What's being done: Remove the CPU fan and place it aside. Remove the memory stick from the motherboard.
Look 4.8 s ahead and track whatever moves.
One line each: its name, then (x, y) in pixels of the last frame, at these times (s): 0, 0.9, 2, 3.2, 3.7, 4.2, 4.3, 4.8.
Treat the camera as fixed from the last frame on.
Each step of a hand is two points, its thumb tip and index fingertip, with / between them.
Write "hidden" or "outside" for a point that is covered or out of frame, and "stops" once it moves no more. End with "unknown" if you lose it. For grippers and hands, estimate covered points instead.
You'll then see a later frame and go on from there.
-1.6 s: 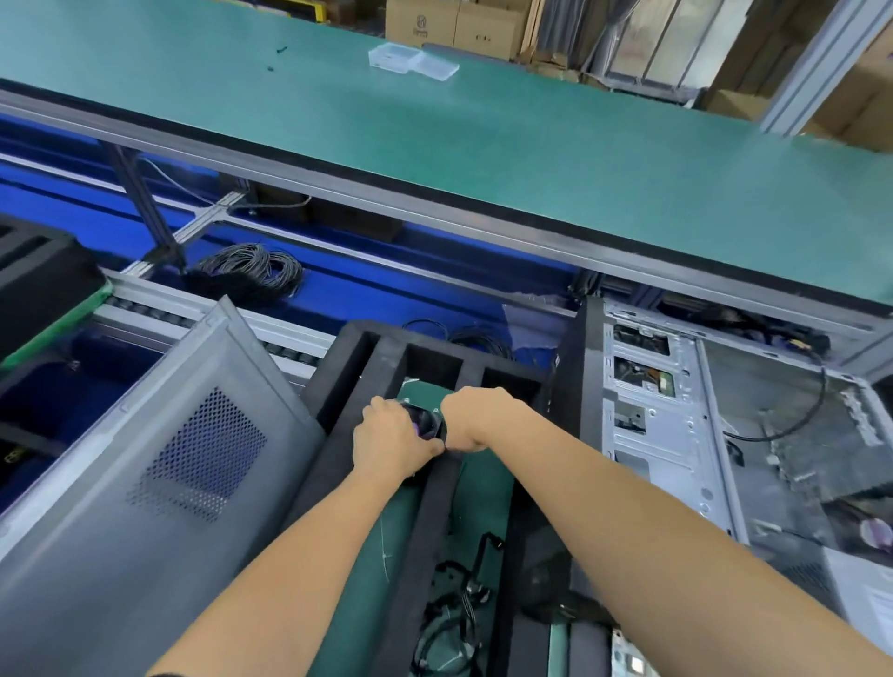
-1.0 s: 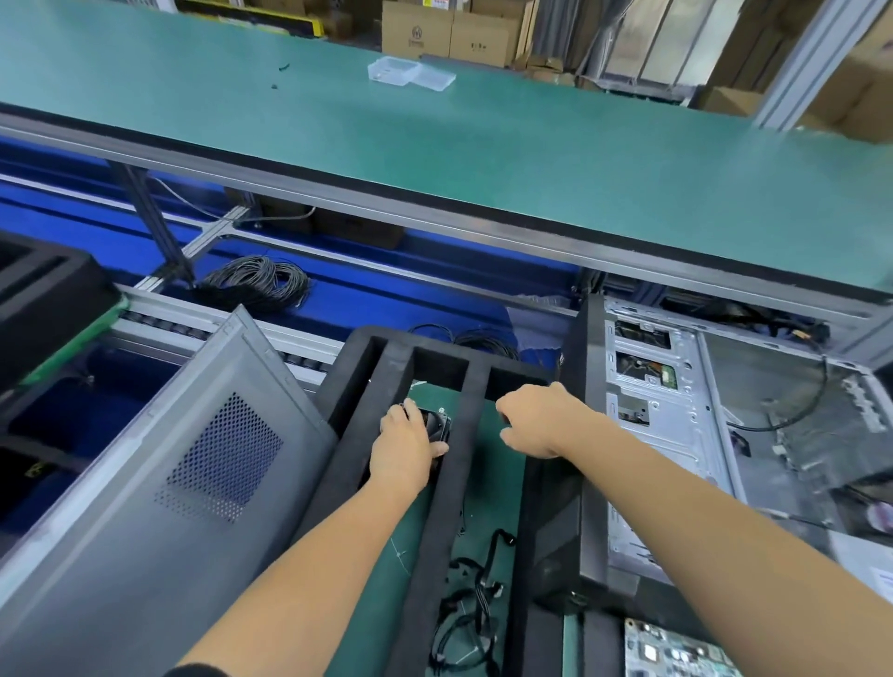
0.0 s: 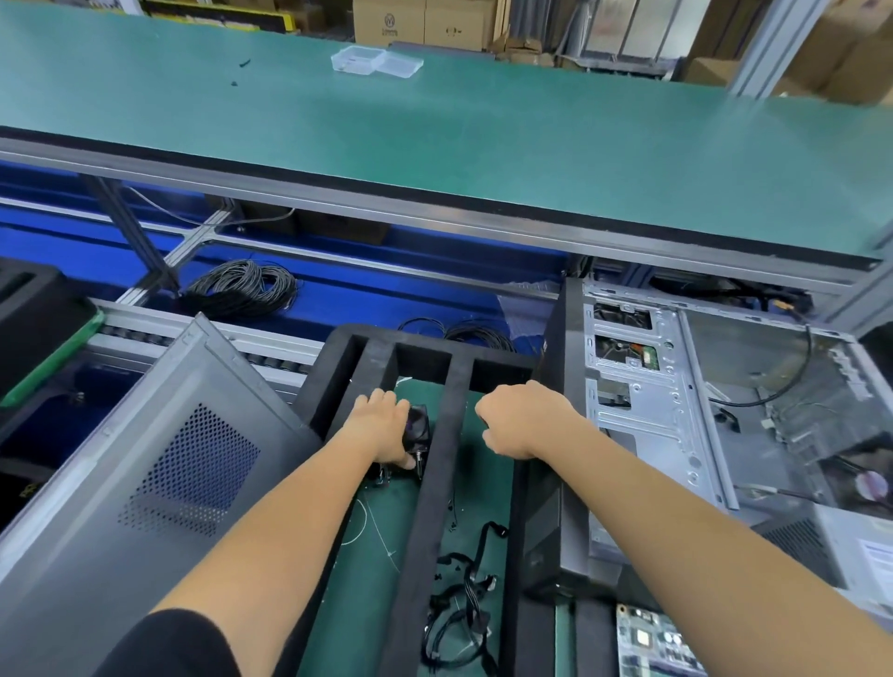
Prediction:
left hand: (414, 459)/(399, 407) (422, 417)/(429, 420) outside outside outside outside outside outside
right hand: (497, 418)/(502, 421) (493, 408)/(498, 417) outside outside outside outside outside outside

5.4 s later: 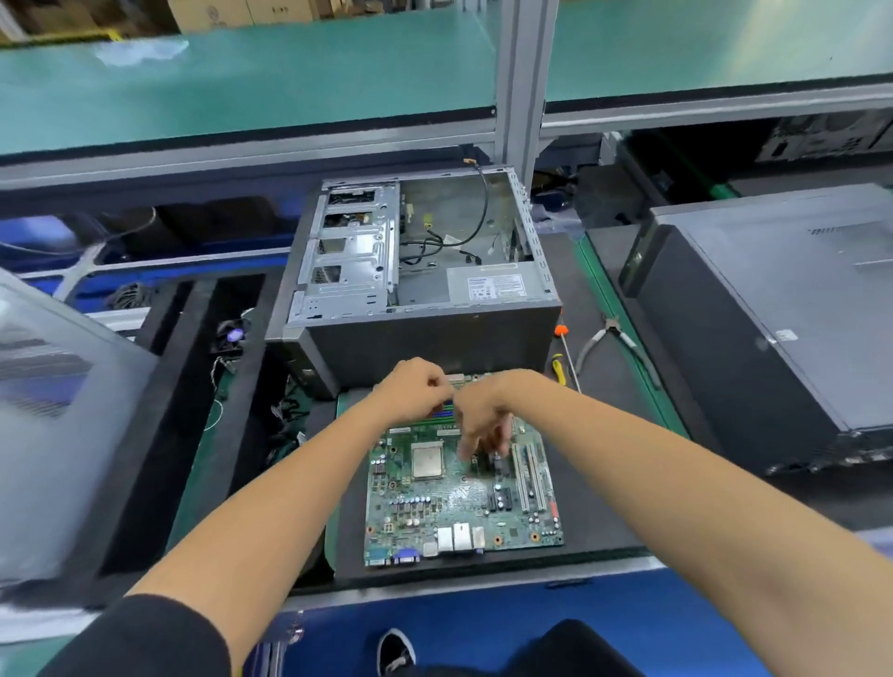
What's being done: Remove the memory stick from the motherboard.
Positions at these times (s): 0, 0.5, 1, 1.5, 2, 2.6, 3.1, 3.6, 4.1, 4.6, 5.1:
left hand: (445, 390)/(444, 403) (427, 463)/(425, 444) (444, 475)/(430, 449) (450, 467)/(425, 454) (441, 468)/(423, 453) (440, 468)/(425, 469) (433, 466)/(422, 473) (429, 465)/(421, 472) (426, 463)/(418, 471) (428, 467)/(421, 474) (431, 467)/(422, 465)
right hand: (461, 453)/(477, 444) (430, 426)/(444, 431) (433, 424)/(451, 431) (436, 420)/(453, 430) (437, 425)/(454, 432) (432, 434)/(450, 434) (434, 430)/(459, 431) stops

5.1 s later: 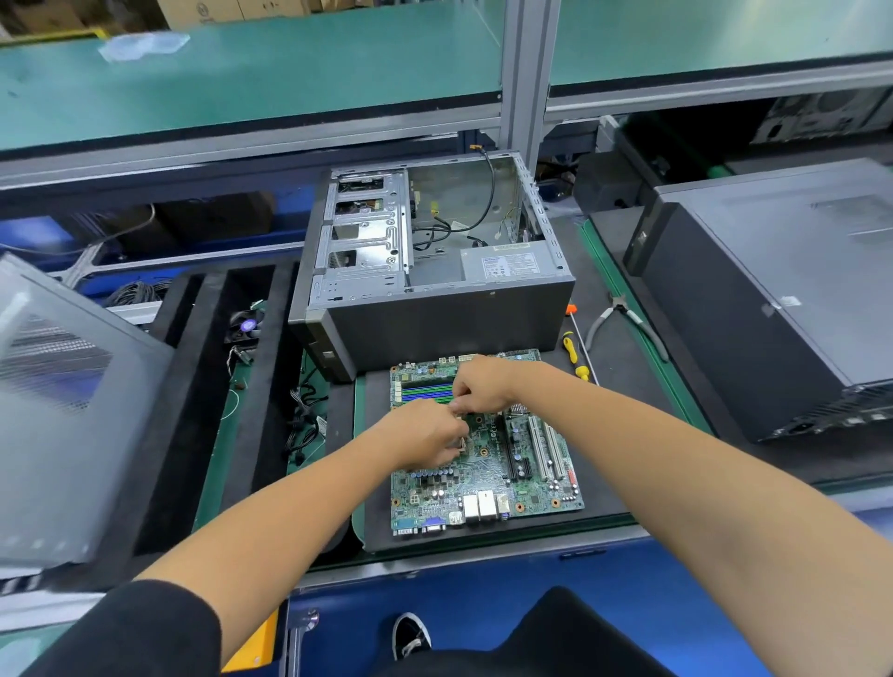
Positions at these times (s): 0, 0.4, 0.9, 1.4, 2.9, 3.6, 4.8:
square CPU chip: (455, 440) (430, 423) (404, 411) (415, 415) (245, 368) (266, 367) (263, 368)
left hand: (452, 440)/(442, 439) (437, 433)/(439, 418) (416, 422)/(415, 399) (422, 422)/(426, 397) (231, 379)/(241, 364) (242, 376)/(264, 358) (397, 371)/(391, 389)
right hand: (448, 400)/(479, 403) (454, 419)/(483, 415) (462, 457)/(472, 427) (463, 449)/(468, 429) (295, 405)/(309, 408) (301, 408)/(313, 412) (489, 357)/(489, 354)

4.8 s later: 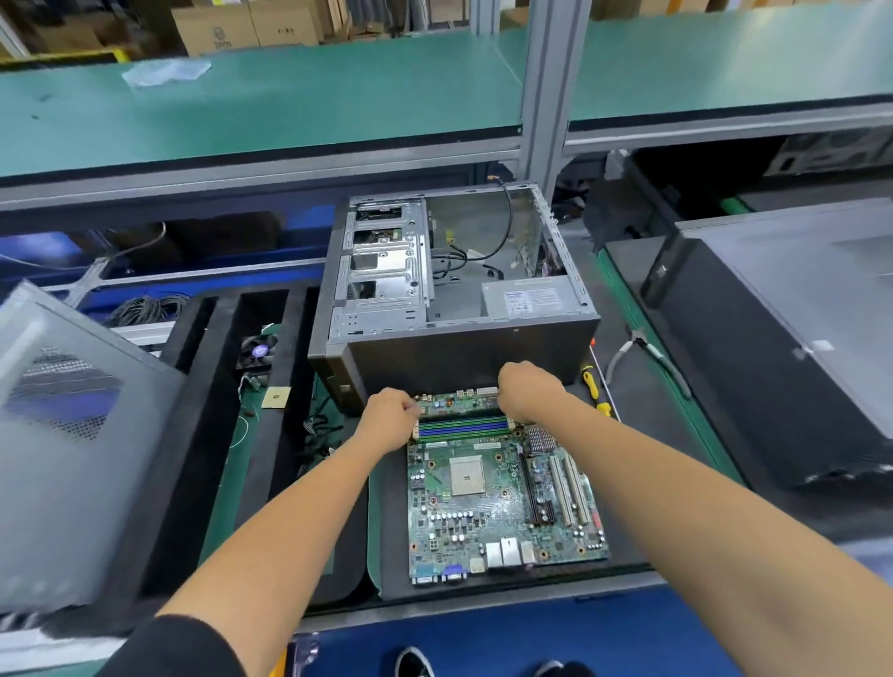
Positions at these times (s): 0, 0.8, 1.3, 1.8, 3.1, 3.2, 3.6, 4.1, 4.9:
green memory stick: (459, 415) (459, 415) (463, 413) (465, 411) (243, 465) (248, 470) (258, 474) (260, 461) (260, 461)
left hand: (415, 405)/(409, 424) (409, 414)/(409, 410) (408, 404)/(420, 416) (431, 407)/(434, 406) (252, 449)/(229, 463) (260, 452)/(232, 457) (263, 444)/(248, 440) (322, 438)/(316, 447) (424, 416)/(400, 427)

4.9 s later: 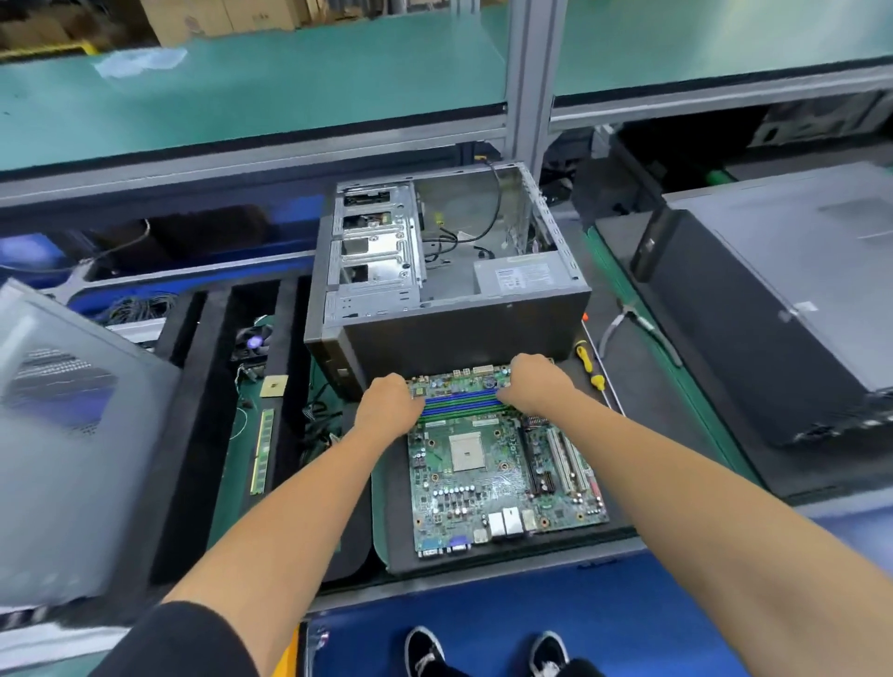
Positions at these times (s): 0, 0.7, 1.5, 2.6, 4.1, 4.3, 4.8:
green motherboard: (501, 459) (501, 459) (499, 453) (495, 452) (217, 457) (190, 440) (112, 434)
left hand: (422, 396)/(398, 407) (414, 403)/(409, 409) (408, 407)/(406, 410) (411, 408)/(395, 434) (104, 404)/(96, 411) (61, 394)/(80, 411) outside
right hand: (502, 388)/(520, 387) (505, 382)/(540, 355) (520, 376)/(539, 386) (507, 372)/(520, 371) (225, 360)/(270, 353) (207, 345)/(261, 335) (180, 373)/(196, 381)

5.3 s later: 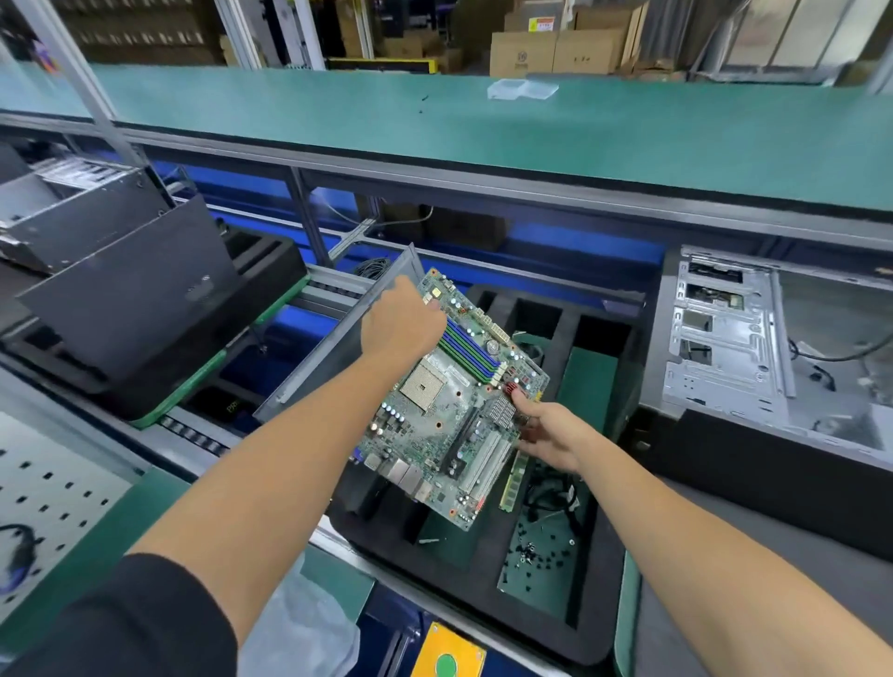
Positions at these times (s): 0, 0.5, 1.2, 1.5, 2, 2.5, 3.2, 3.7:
green motherboard: (446, 402) (443, 403) (438, 402) (438, 406) (446, 427) (464, 435) (458, 443) (453, 446)
left hand: (433, 296)/(410, 295) (429, 296)/(406, 295) (432, 302)/(412, 302) (433, 310)/(414, 305) (454, 334)/(436, 331) (460, 359)/(450, 353) (450, 372)/(434, 365) (441, 383)/(429, 361)
right hand: (504, 394)/(506, 408) (509, 426)/(520, 413) (495, 428)/(500, 415) (494, 427)/(514, 412) (519, 436)/(511, 438) (534, 434)/(523, 434) (525, 445)/(514, 451) (519, 446)/(510, 451)

